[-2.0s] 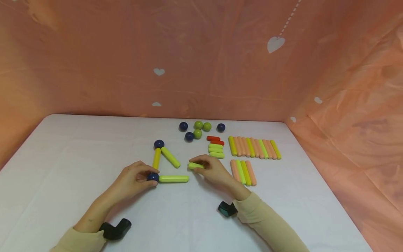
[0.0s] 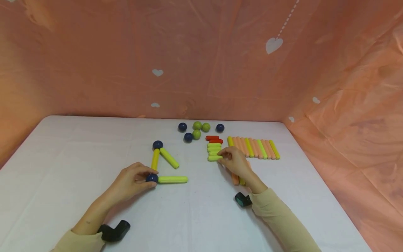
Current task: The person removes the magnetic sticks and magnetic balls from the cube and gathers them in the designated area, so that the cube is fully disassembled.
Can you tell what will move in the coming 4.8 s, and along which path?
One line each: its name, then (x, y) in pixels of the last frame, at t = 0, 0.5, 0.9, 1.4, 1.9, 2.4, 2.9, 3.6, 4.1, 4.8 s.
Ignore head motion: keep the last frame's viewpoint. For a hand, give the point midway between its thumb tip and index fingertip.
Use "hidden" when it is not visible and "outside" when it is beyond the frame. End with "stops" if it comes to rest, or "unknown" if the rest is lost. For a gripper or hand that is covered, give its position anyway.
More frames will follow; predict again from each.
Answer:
long lime magnetic stick: (173, 180) (173, 180) (173, 180) (174, 179) (175, 180) (177, 182) (193, 176) (210, 172) (223, 167) (244, 164)
right hand: (216, 158) (192, 164) (180, 172) (174, 179) (174, 181) (176, 182) (192, 178) (209, 174) (223, 170) (243, 166)

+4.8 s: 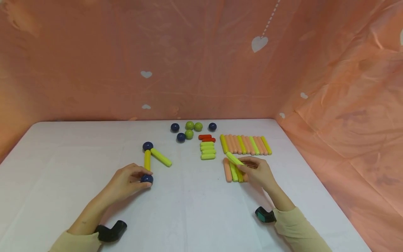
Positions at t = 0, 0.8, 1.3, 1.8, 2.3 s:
long lime magnetic stick: (236, 161) (251, 166) (248, 170) (249, 173) (249, 173)
right hand: (236, 163) (249, 167) (247, 171) (234, 157) (197, 155)

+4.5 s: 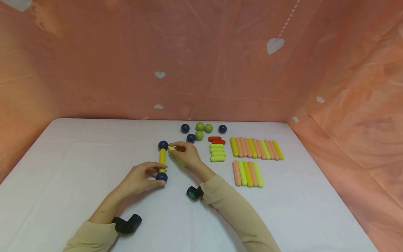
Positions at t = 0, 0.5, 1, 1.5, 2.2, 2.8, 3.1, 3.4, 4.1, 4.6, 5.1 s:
long lime magnetic stick: (178, 157) (186, 163) (198, 168) (210, 166) (228, 161) (245, 160) (251, 161) (257, 164) (263, 172) stops
left hand: (164, 175) (164, 176) (164, 176) (164, 176) (164, 176) (164, 176) (164, 176) (164, 176) (164, 176) (165, 176) (154, 163)
right hand: (167, 149) (175, 153) (187, 158) (200, 156) (218, 150) (236, 147) (242, 149) (249, 152) (256, 160) (257, 160) (235, 155)

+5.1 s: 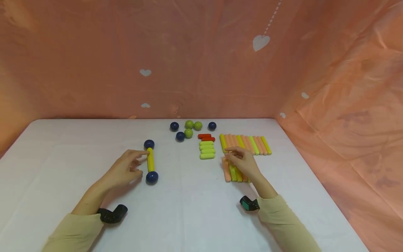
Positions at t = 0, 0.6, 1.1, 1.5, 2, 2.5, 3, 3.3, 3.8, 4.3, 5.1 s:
long yellow magnetic stick: (150, 160) (151, 161) (151, 164) (156, 166) (163, 170) (162, 172) (162, 173) (163, 173) (162, 173) (165, 173) (177, 174)
dark blue magnetic ball: (152, 178) (152, 178) (156, 180) (172, 174) (183, 166) (186, 162) (186, 148) (186, 144) (184, 145) (180, 150) (180, 150)
dark blue magnetic ball: (149, 144) (149, 145) (147, 149) (139, 160) (143, 170) (142, 172) (142, 174) (141, 175) (142, 174) (145, 173) (157, 173)
left hand: (143, 163) (146, 148) (147, 156) (147, 163) (153, 171) (152, 174) (147, 174) (141, 173) (141, 174) (144, 174) (157, 173)
right hand: (223, 152) (185, 160) (169, 168) (170, 171) (173, 169) (175, 165) (181, 147) (181, 144) (179, 143) (179, 155) (166, 176)

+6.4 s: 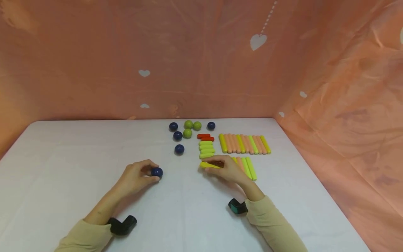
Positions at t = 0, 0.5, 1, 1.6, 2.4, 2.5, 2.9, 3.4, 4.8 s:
long yellow magnetic stick: (212, 165) (227, 161) (242, 160) (255, 165) (256, 168) stops
dark blue magnetic ball: (157, 173) (156, 173) (157, 173) (157, 173) (157, 172) (157, 172) (158, 172) (158, 172) (173, 171)
left hand: (157, 174) (156, 173) (156, 173) (156, 173) (156, 173) (156, 173) (157, 173) (157, 173) (172, 171)
right hand: (201, 165) (217, 160) (235, 155) (251, 158) (252, 157) (248, 154) (227, 150) (214, 153) (200, 161)

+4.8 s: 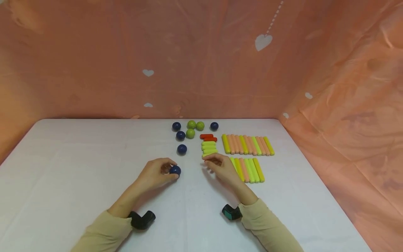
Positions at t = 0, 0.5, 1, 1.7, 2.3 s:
dark blue magnetic ball: (175, 171) (178, 174) (174, 176) (175, 175) (160, 150)
left hand: (174, 171) (177, 174) (147, 173) (140, 175) (138, 174)
right hand: (202, 162) (200, 163) (176, 172) (170, 175) (156, 149)

